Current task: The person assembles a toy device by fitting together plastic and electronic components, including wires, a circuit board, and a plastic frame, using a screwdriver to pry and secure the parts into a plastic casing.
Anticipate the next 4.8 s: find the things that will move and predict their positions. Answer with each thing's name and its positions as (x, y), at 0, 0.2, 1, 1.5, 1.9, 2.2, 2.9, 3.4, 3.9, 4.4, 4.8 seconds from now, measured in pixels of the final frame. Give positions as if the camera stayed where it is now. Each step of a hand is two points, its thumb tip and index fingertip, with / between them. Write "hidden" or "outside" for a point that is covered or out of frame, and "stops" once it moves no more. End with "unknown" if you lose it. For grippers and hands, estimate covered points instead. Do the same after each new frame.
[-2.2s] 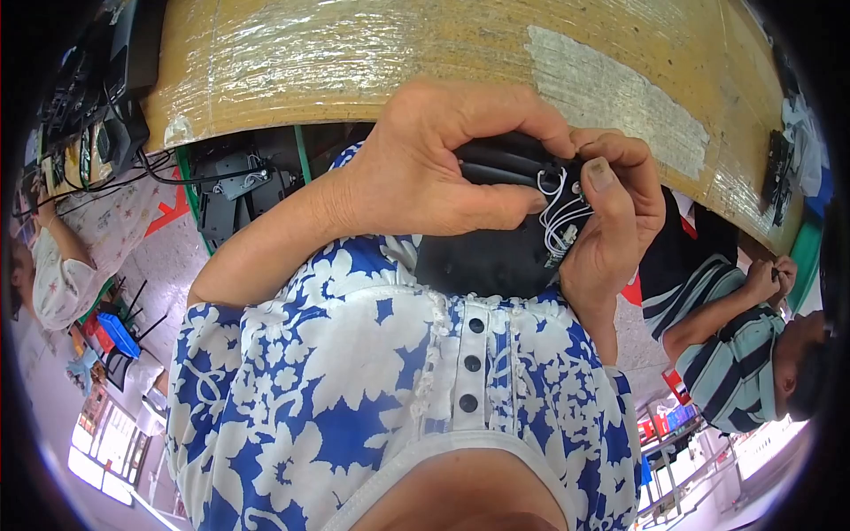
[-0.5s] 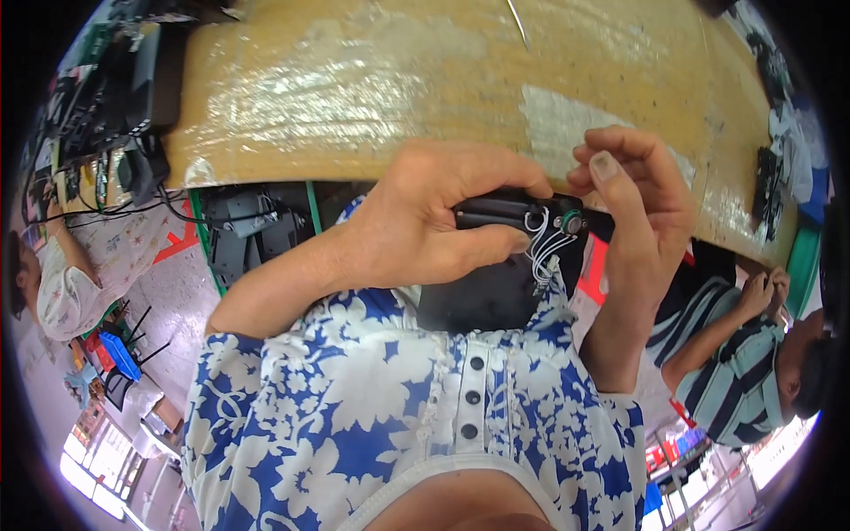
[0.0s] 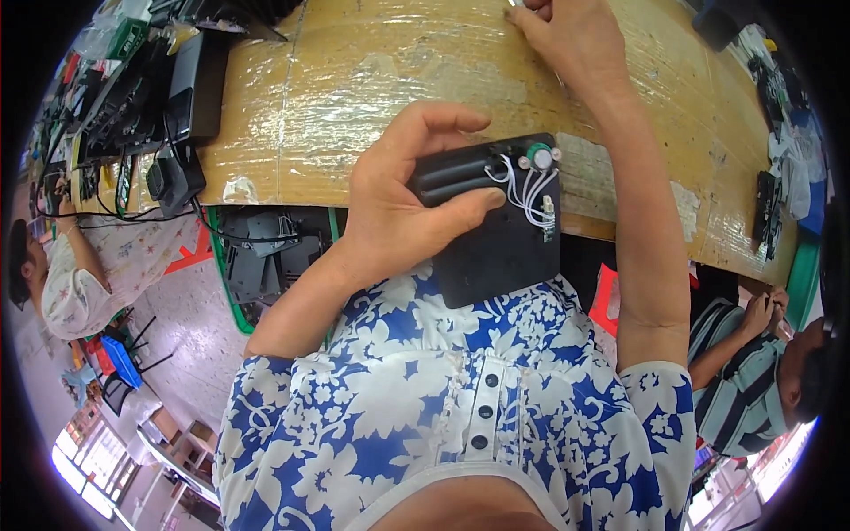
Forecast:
black plastic plate with battery holder and white wires: (491, 223) (495, 223) (540, 249) (516, 277) (509, 280) (508, 279) (507, 278) (509, 279) (517, 283) (532, 239) (580, 239)
small screwdriver with clear and blue handle: (518, 7) (569, 67) (685, 112) (600, 183) (583, 184) (572, 188) (524, 196) (517, 202) (612, 227) (664, 239) (694, 257)
left hand: (491, 198)/(479, 130) (498, 223)/(473, 145) (517, 272)/(538, 237) (534, 246)/(536, 193) (531, 251)/(538, 206) (528, 246)/(534, 200) (515, 239)/(521, 199) (521, 234)/(522, 201) (529, 242)/(534, 201) (526, 257)/(533, 198) (526, 286)/(553, 258)
right hand: (517, 9)/(544, 8) (539, 15)/(559, 21) (702, 104)/(684, 97) (711, 105)/(692, 138) (701, 100)/(686, 171) (700, 110)/(681, 183) (697, 151)/(640, 219) (689, 170)/(628, 227) (771, 215)/(720, 256) (797, 240)/(762, 277) (816, 254)/(781, 293)

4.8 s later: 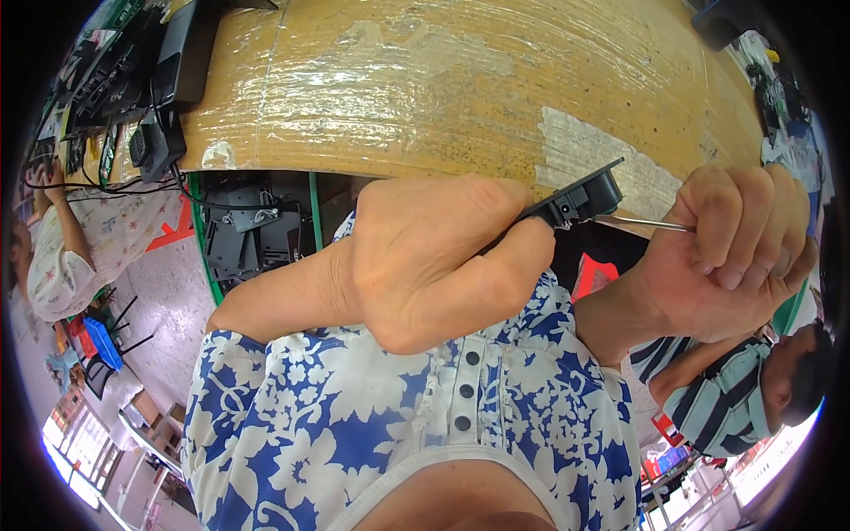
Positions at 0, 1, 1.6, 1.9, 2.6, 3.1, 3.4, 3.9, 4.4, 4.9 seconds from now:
black plastic plate with battery holder and white wires: (564, 206) (588, 225) (539, 297) (550, 266) (502, 197) (553, 134) (541, 161) (516, 191) (504, 227) (497, 232)
small screwdriver with clear and blue handle: (688, 228) (703, 275) (694, 224) (644, 157) (639, 148) (637, 143) (611, 185) (566, 225) (529, 250) (522, 248)
left hand: (505, 257)/(535, 222) (539, 281)/(561, 276) (549, 278)/(562, 190) (562, 250)/(572, 170) (525, 129)/(504, 73) (592, 102)/(583, 74) (590, 146)/(579, 117) (504, 214)/(509, 162) (497, 265)/(502, 193) (487, 261)/(488, 194)
right hand: (815, 238)/(777, 279) (822, 311)/(783, 331) (745, 198)/(692, 174) (650, 137)/(614, 116) (607, 114)/(577, 115) (644, 157)/(622, 133) (612, 198)/(610, 177) (573, 239)/(568, 208) (528, 272)/(530, 240) (523, 269)/(523, 235)

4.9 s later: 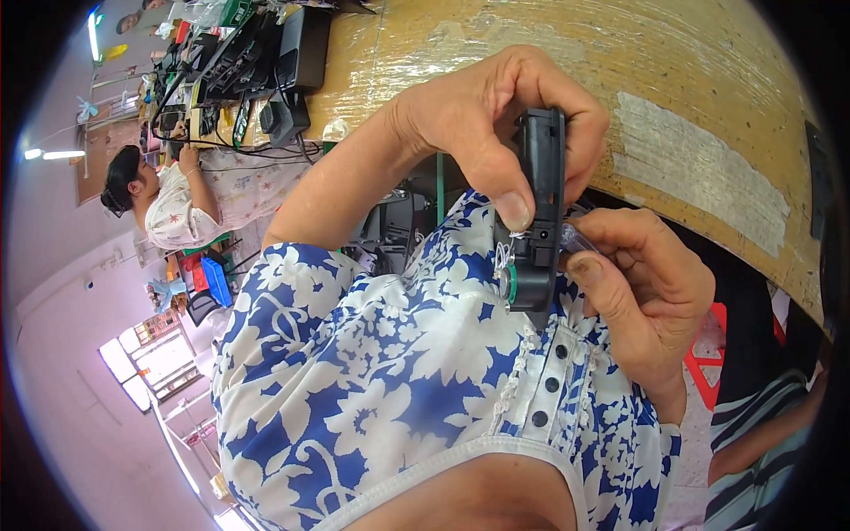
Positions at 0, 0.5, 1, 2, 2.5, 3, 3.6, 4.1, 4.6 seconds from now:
black plastic plate with battery holder and white wires: (538, 216) (493, 227) (484, 236) (486, 235) (487, 247) (474, 245) (459, 208) (442, 199) (525, 144)
small screwdriver with clear and blue handle: (574, 242) (564, 258) (561, 267) (564, 261) (558, 274) (537, 275) (628, 112) (626, 114) (648, 108)
left hand: (518, 240)/(538, 180) (526, 259)/(543, 226) (507, 249)/(544, 235) (519, 254)/(537, 234) (519, 278)/(526, 250) (500, 284)/(516, 250) (442, 247)/(473, 198) (423, 231)/(447, 178) (516, 188)/(496, 115)
right hand: (573, 263)/(577, 228) (579, 267)/(576, 242) (573, 276)/(574, 253) (579, 273)/(573, 239) (579, 285)/(568, 251) (557, 273)/(555, 251) (641, 119)/(632, 96) (641, 120)/(635, 97) (552, 233)/(592, 134)

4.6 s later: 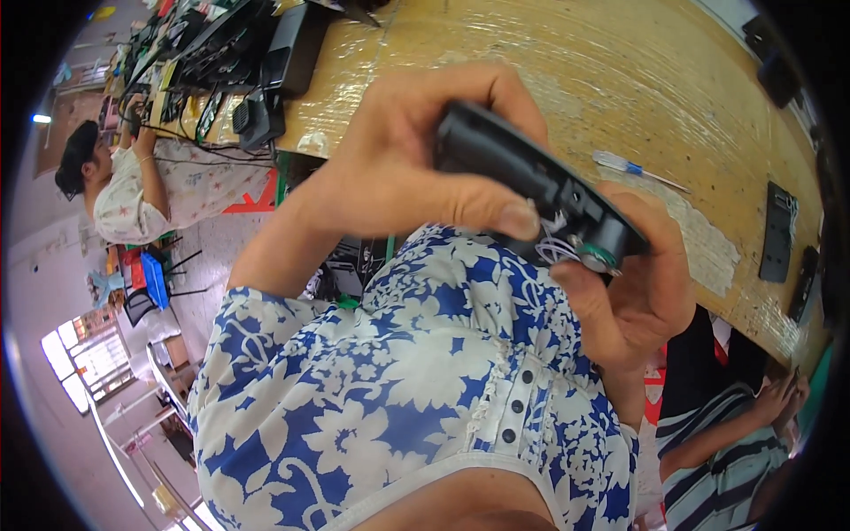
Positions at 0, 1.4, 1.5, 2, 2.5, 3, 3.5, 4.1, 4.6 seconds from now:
black plastic plate with battery holder and white wires: (538, 192) (545, 294) (536, 273) (541, 239) (544, 260) (544, 273) (542, 278) (548, 265) (559, 242)
left hand: (524, 235)/(513, 158) (541, 307)/(570, 272) (541, 286)/(558, 260) (555, 254)/(548, 204) (548, 283)/(549, 246) (543, 291)/(553, 249) (539, 295)/(546, 259) (530, 287)/(549, 234) (529, 253)/(552, 205)
right hand: (545, 279)/(603, 195) (566, 295)/(594, 284) (571, 272)/(585, 254) (588, 251)/(594, 208) (579, 298)/(590, 260) (578, 309)/(599, 272) (571, 316)/(593, 280) (565, 318)/(594, 270) (558, 283)/(612, 224)

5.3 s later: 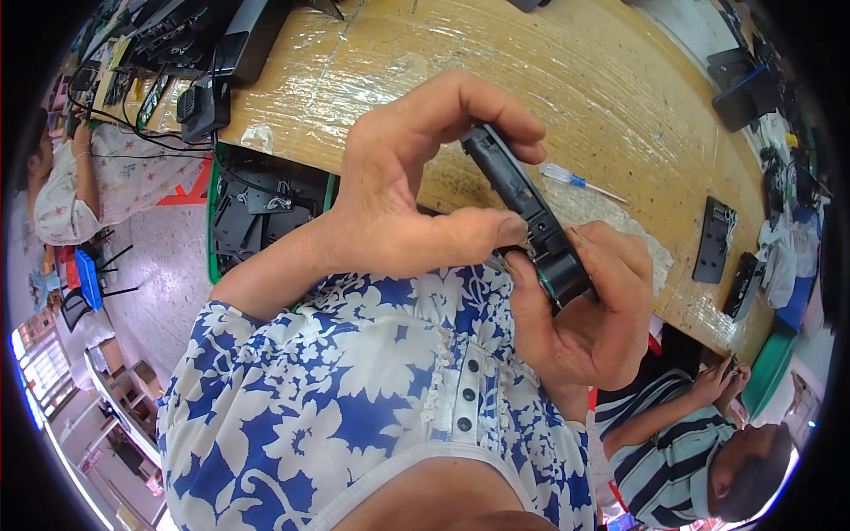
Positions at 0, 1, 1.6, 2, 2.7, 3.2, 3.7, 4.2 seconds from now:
black plastic plate with battery holder and white wires: (529, 219) (481, 264) (507, 203) (565, 14) outside outside stops
black plastic plate with battery holder and white wires: (715, 240) (715, 240) (715, 240) (715, 240) (715, 240) (710, 231) (717, 232) (776, 212)
left hand: (506, 237)/(529, 136) (504, 215)/(527, 144) (514, 197)/(506, 86) (574, 84)/outside outside (577, 5)/outside (561, 2)/outside (576, 20)/outside
right hand: (513, 258)/(575, 242) (587, 192)/(567, 170) (586, 187)/(587, 167) (628, 146)/(670, 97) (694, 246)/(741, 252) (693, 236)/(737, 242) (698, 231)/(740, 231) (763, 204)/(782, 212)

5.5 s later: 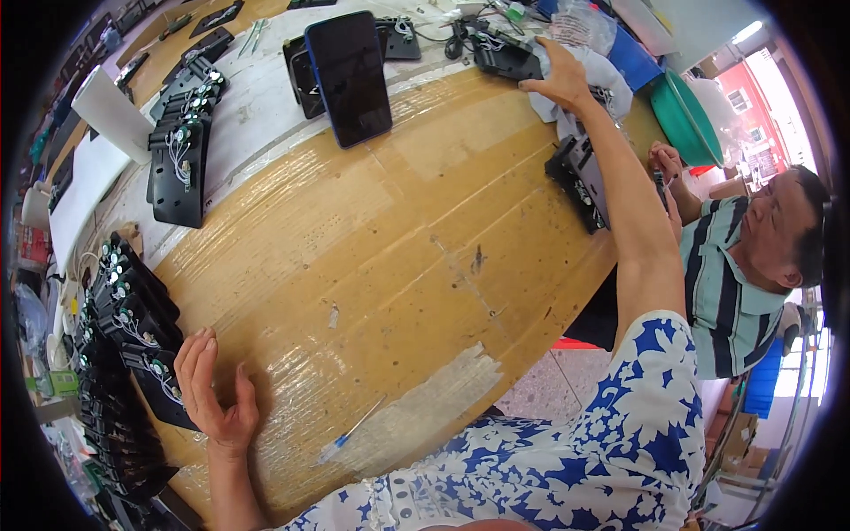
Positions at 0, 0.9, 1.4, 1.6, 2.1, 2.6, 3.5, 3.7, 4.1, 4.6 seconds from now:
black plastic plate with battery holder and white wires: (511, 58) (492, 49) (492, 49) (492, 49) (506, 48) (502, 51) (586, 60) (591, 77) (589, 90) (595, 104)
left hand: (230, 368)/(211, 340) (236, 374)/(224, 347) (238, 371)/(229, 350) (239, 368)/(231, 349) (240, 371)/(232, 354) (243, 370)/(236, 353) (243, 365)/(237, 352) stops
right hand: (524, 82)/(538, 38) (509, 44)/(512, 36) (538, 56)/(543, 52) (526, 81)/(533, 76) (497, 70)/(529, 16) (491, 76)/(511, 27) (555, 70)/(614, 67) (565, 89)/(624, 85) (567, 103)/(617, 101) (475, 105)/(489, 79)

